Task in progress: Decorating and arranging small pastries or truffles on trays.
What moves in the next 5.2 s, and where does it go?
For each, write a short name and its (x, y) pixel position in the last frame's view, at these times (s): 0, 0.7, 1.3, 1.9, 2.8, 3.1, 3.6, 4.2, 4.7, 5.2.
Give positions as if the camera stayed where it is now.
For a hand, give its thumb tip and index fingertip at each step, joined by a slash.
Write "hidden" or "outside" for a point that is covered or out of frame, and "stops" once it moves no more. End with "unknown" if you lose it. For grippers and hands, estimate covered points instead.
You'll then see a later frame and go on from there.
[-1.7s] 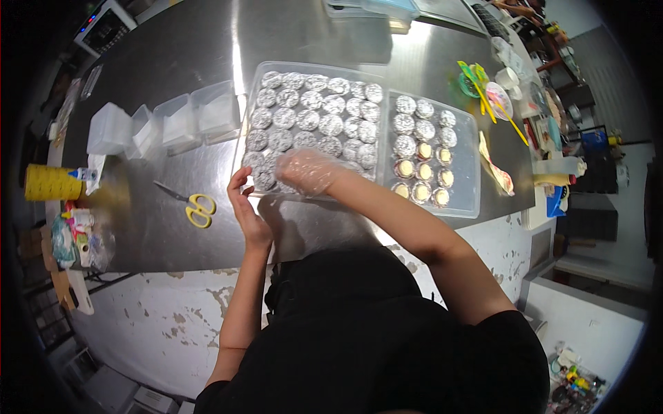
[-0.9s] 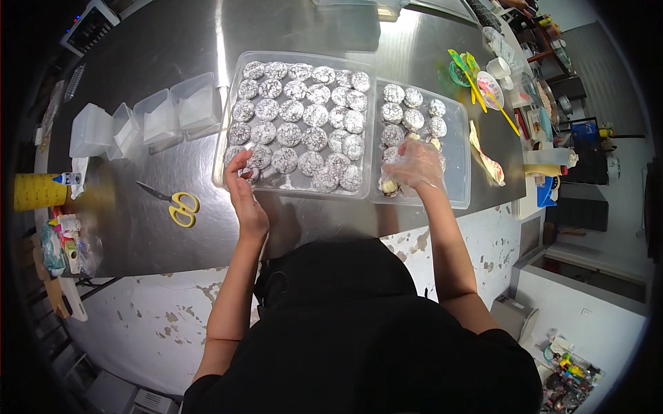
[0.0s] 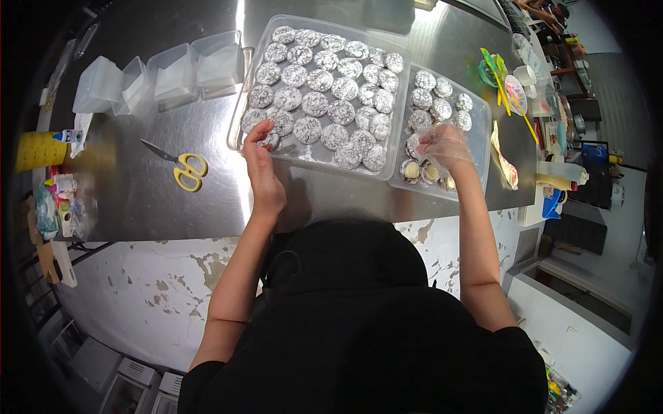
powdered chocolate crinkle cookie: (268, 139) (268, 139) (268, 139) (275, 130) (411, 169) stops
powdered chocolate crinkle cookie: (348, 155) (348, 155) (348, 155) (348, 155) (348, 155) (348, 155) (348, 155) (350, 151) (408, 123) (441, 129)
left hand: (258, 148)/(264, 123) (331, 157)/(336, 132) (244, 160)/(247, 129) (225, 158)/(230, 129) (268, 150)/(276, 123) (270, 153)/(278, 125) (273, 156)/(281, 129) (273, 148)/(279, 122) (277, 137)/(282, 114) unknown
right hand: (420, 151)/(425, 144) (422, 150)/(425, 143) (359, 129)/(360, 117) (291, 128)/(279, 116) (414, 181)/(419, 167) (420, 173)/(418, 164) (420, 174)/(420, 165) (356, 158)/(345, 152) (408, 140)/(404, 117) (439, 141)/(443, 128)

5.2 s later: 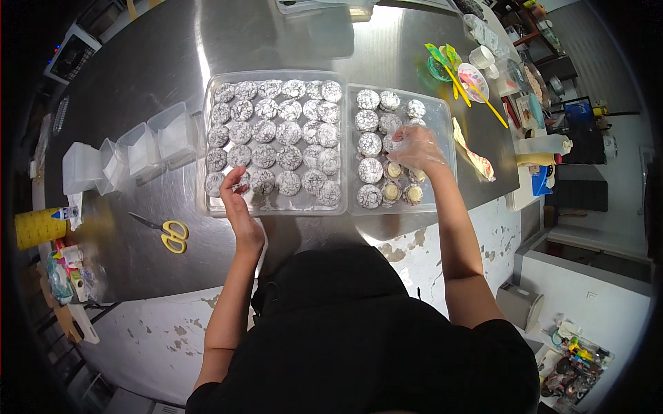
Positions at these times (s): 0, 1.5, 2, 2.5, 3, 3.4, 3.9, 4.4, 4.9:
powdered chocolate crinkle cookie: (328, 194) (328, 194) (327, 191) (394, 168) stops
right hand: (395, 156)/(398, 141) (371, 151)/(372, 142) (328, 196)/(329, 184) (399, 169)/(408, 156) (400, 166)/(406, 161) (402, 165)/(403, 160) (402, 165)/(402, 161) (403, 164)/(402, 159) (334, 157)/(325, 151)

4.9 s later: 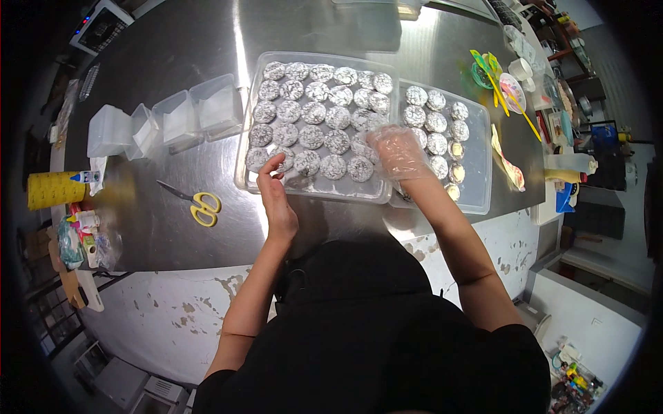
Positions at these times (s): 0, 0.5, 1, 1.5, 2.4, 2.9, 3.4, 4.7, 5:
powdered chocolate crinkle cookie: (375, 148) (384, 145) (432, 189) (432, 189) (433, 191) (432, 192) (433, 192) hidden (430, 193)
powdered chocolate crinkle cookie: (377, 123) (377, 123) (377, 123) (377, 123) (377, 123) (377, 123) (377, 123) (376, 123) (435, 120)
left hand: (272, 180)/(279, 156) (275, 179)/(280, 157) (275, 176)/(282, 155) (276, 179)/(285, 157) (277, 178)/(285, 157) (282, 179)/(290, 156) (291, 180)/(298, 158) (290, 170)/(296, 150) (290, 164)/(295, 146)
right hand: (379, 147)/(370, 141) (391, 154)/(383, 132) (435, 198)/(436, 176) (434, 202)/(435, 178) (434, 205)/(436, 184) (434, 196)/(435, 187) (437, 197)/(437, 183) (383, 131)/(371, 114) (428, 132)/(434, 107)

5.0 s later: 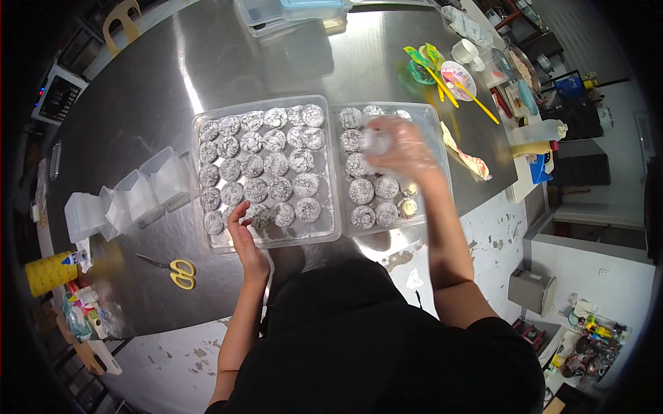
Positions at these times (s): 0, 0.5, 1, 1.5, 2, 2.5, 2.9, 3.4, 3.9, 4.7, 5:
powdered chocolate crinkle cookie: (375, 142) (408, 160) stops
powdered chocolate crinkle cookie: (312, 115) (312, 115) (312, 115) (312, 115) (312, 115) (312, 115) (317, 109) (405, 130) (414, 184) stops
right hand: (370, 157)/(373, 127) (408, 169)/(415, 154) (415, 160)/(415, 156) (416, 160)/(416, 156) (417, 160)/(417, 155) (371, 139)/(372, 129) (332, 117)/(312, 107) (403, 143)/(396, 116) (417, 194)/(426, 177) (422, 182)/(421, 175) (420, 183)/(420, 176)

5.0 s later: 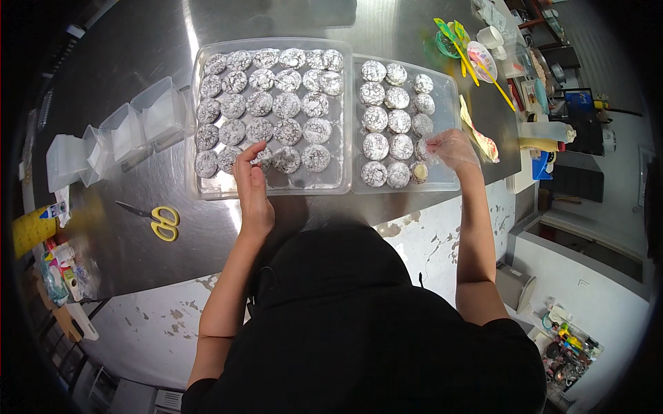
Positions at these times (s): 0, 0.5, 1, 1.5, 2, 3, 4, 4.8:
powdered chocolate crinkle cookie: (331, 83) (331, 83) (331, 83) (339, 76) (431, 171) (423, 171) (423, 172) (439, 175)
left hand: (254, 167)/(261, 146) (255, 168)/(263, 147) (262, 162)/(269, 141) (256, 165)/(263, 145) (252, 162)/(261, 142) (255, 168)/(263, 147) (269, 172)/(276, 151) (269, 166)/(276, 147)
right hand: (431, 150)/(431, 144) (431, 151)/(430, 145) (350, 101)/(346, 78) (353, 87)/(339, 62) (428, 182)/(435, 163) (427, 175)/(424, 164) (426, 178)/(422, 156) (430, 191)/(432, 165)

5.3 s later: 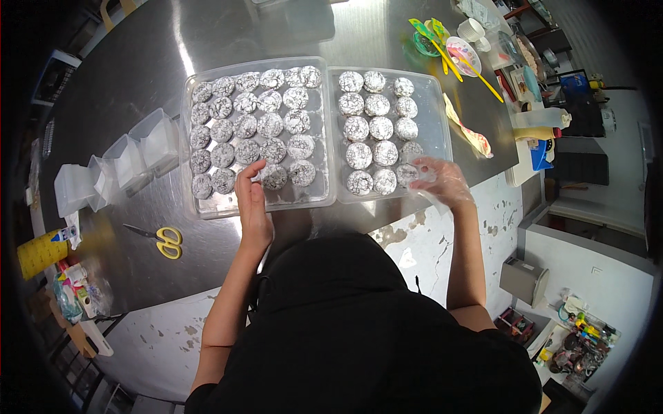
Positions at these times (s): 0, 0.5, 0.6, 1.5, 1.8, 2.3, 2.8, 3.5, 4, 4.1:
powdered chocolate crinkle cookie: (406, 128) (406, 128) (406, 128) (406, 128) (406, 128) (406, 129) (421, 127) (409, 131) stops
right hand: (416, 185)/(421, 164) (412, 159)/(422, 143) (422, 161)/(428, 145) (417, 158)/(427, 144) (407, 155)/(421, 142) (402, 136)/(415, 122) (422, 131)/(424, 124) (406, 137)/(422, 127) (410, 126)/(423, 118) (417, 116)/(427, 111)

